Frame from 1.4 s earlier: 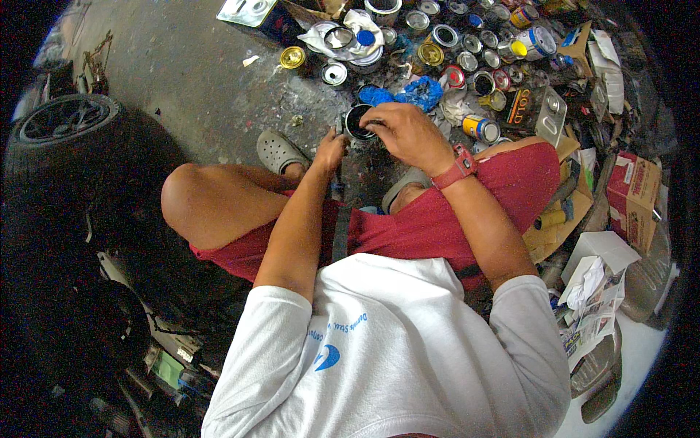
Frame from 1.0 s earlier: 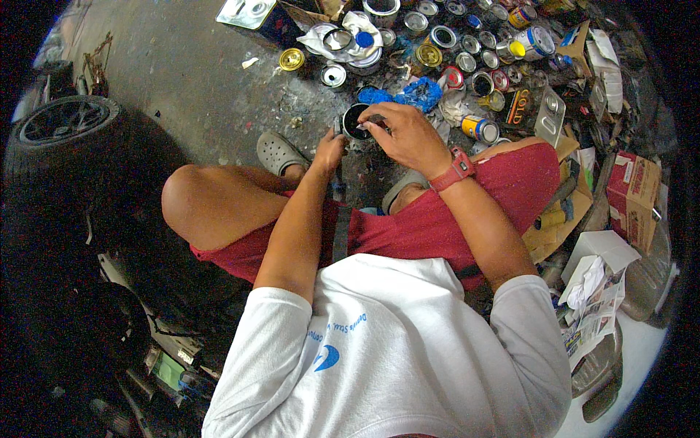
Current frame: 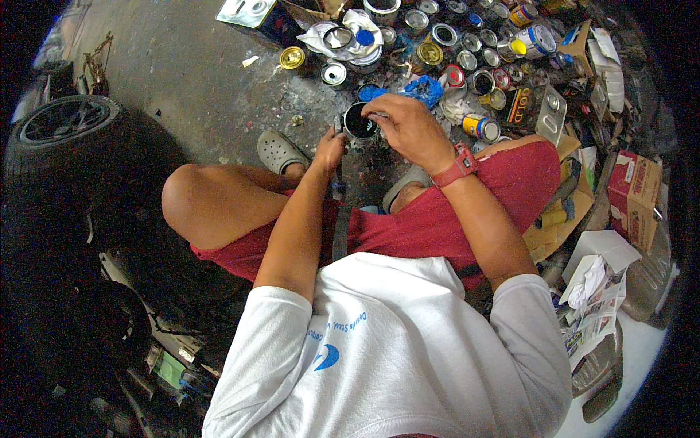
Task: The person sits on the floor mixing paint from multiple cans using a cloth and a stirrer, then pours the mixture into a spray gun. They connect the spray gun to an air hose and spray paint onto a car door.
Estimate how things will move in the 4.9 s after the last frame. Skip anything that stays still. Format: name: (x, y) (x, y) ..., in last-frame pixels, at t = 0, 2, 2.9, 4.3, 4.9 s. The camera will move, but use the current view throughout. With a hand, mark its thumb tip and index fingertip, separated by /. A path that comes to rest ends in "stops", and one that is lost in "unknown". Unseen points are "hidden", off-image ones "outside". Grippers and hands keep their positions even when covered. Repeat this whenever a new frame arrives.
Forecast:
metal spray gun with paint cup: (346, 128) (319, 116) (225, 94) (113, 21) hidden
flat metal stirring stick: (375, 115) (432, 72) hidden hidden hidden
left hand: (343, 136)/(347, 128) (320, 126)/(323, 128) (227, 92)/(230, 90) (105, 33)/(117, 24) unknown
right hand: (373, 118)/(367, 113) (449, 57)/(446, 55) (380, 64)/(386, 63) unknown

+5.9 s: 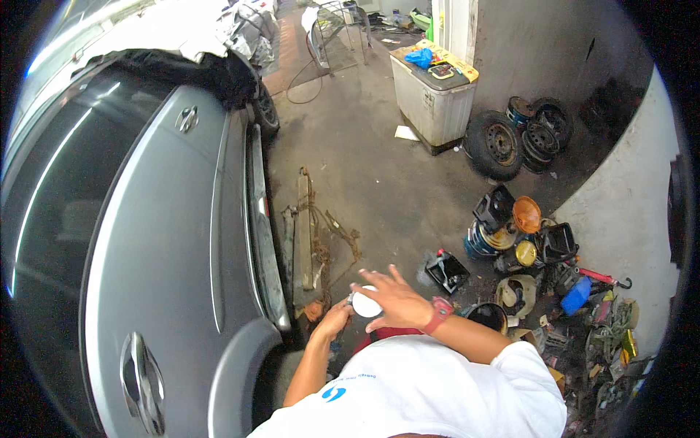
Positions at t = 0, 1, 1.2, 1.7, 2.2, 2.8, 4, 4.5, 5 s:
metal spray gun with paint cup: (351, 303) (302, 131) (299, 107) (298, 75) (288, 69) (280, 62) (302, 64) (301, 64) (272, 56)
round white cup lid: (366, 302) (306, 126) (303, 103) (301, 72) (289, 68) (281, 62) (302, 52) (300, 56) (265, 56)
red air hose: hidden (316, 102) (316, 102) (316, 102) (316, 102) (316, 102) (342, 84) (344, 82) (318, 70)
left hand: (353, 310)/(359, 302) (306, 131)/(307, 132) (304, 107)/(303, 108) (302, 74)/(302, 74) (290, 68)/(289, 70) (280, 60)/(278, 64) (301, 59)/(301, 65) (299, 60)/(299, 67) (272, 54)/(272, 58)
right hand: (371, 323)/(360, 285) (376, 100)/(382, 99) (402, 137)/(413, 142) (398, 112)/(406, 117) (340, 44)/(344, 44) (325, 56)/(326, 56) (325, 68)/(323, 71) (327, 70)/(327, 71) (290, 50)/(288, 51)

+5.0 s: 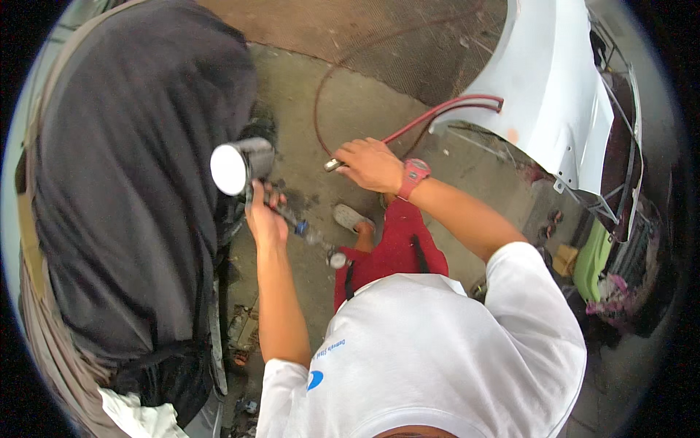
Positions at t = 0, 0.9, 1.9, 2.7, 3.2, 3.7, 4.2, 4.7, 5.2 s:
metal spray gun with paint cup: (256, 178) (143, 44) outside outside outside outside hidden hidden hidden
round white cup lid: (229, 170) (100, 42) outside outside outside outside hidden hidden hidden
red air hose: (413, 124) (400, 119) (437, 124) (367, 104) (379, 119) (377, 104) outside outside hidden
left hand: (254, 182)/(257, 177) (137, 44)/(153, 43) outside outside outside outside unknown
right hand: (339, 174)/(336, 161) (330, 84)/(329, 77) outside (473, 100)/(473, 125) (479, 125)/(471, 138) (449, 105)/(437, 107) (396, 36)/(398, 47) outside unknown

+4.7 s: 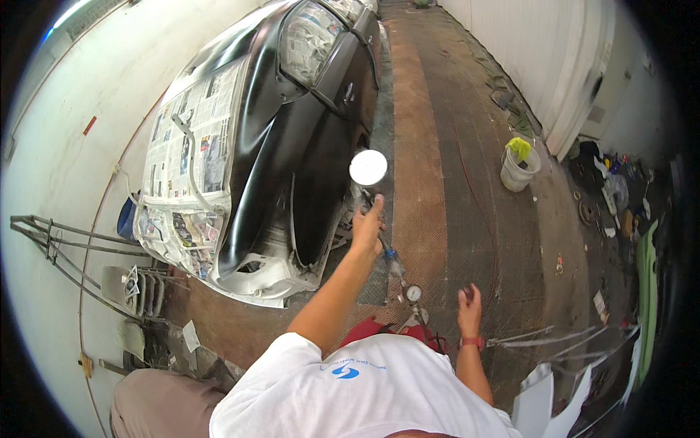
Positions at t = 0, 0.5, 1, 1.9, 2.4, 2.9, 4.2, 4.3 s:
metal spray gun with paint cup: (365, 197) (439, 137) (476, 86) (438, 26) (429, 13) (424, 4) (362, 9) (362, 10)
round white cup lid: (369, 168) (454, 121) (497, 79) (447, 18) (436, 6) outside (354, 2) (354, 2)
red air hose: (423, 326) hidden hidden hidden hidden (454, 18) (406, 4) (407, 4)
left hand: (376, 194)/(378, 201) (421, 129)/(438, 140) (454, 72)/(467, 89) (444, 39)/(447, 43) (440, 29)/(442, 30) (424, 29)/(421, 33) (422, 79)/(424, 85) (425, 79)/(427, 85)
right hand: (459, 296)/(469, 286) (430, 149)/(438, 140) (468, 86)/(474, 88) (439, 23)/(436, 32) (429, 11)/(429, 19) (422, 1)/(425, 9) (359, 6)/(363, 14) (360, 6)/(364, 13)

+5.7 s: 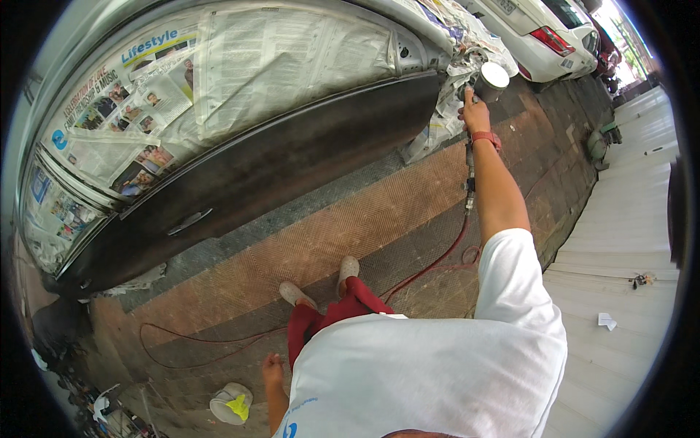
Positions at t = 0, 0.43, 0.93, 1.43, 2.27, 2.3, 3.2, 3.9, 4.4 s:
metal spray gun with paint cup: (474, 92) (376, 134) (179, 228) (177, 242) (447, 135) (451, 134) (343, 190) (173, 265) (285, 216)
round white cup lid: (494, 74) (415, 104) (182, 187) (178, 207) (482, 121) (486, 119) (379, 179) (179, 243) (314, 201)
red air hose: (437, 261) (385, 303) (186, 376) (187, 373) (423, 274) (426, 273) (248, 340) (198, 366) (239, 349)
left hand: (277, 354)/(273, 352) (264, 342)/(260, 339) (256, 365)/(257, 364) (258, 368)/(263, 371) (287, 350)/(281, 346) (290, 350)/(284, 345) (284, 356)/(280, 351) (269, 388)/(269, 386) (273, 375)/(272, 373)
right hand: (465, 86)/(461, 102) (372, 135)/(364, 147) (169, 237)/(179, 229) (172, 253)/(184, 245) (445, 137)/(432, 148) (452, 134)/(439, 147) (337, 201)/(338, 187) (171, 275)/(170, 257) (279, 230)/(287, 222)

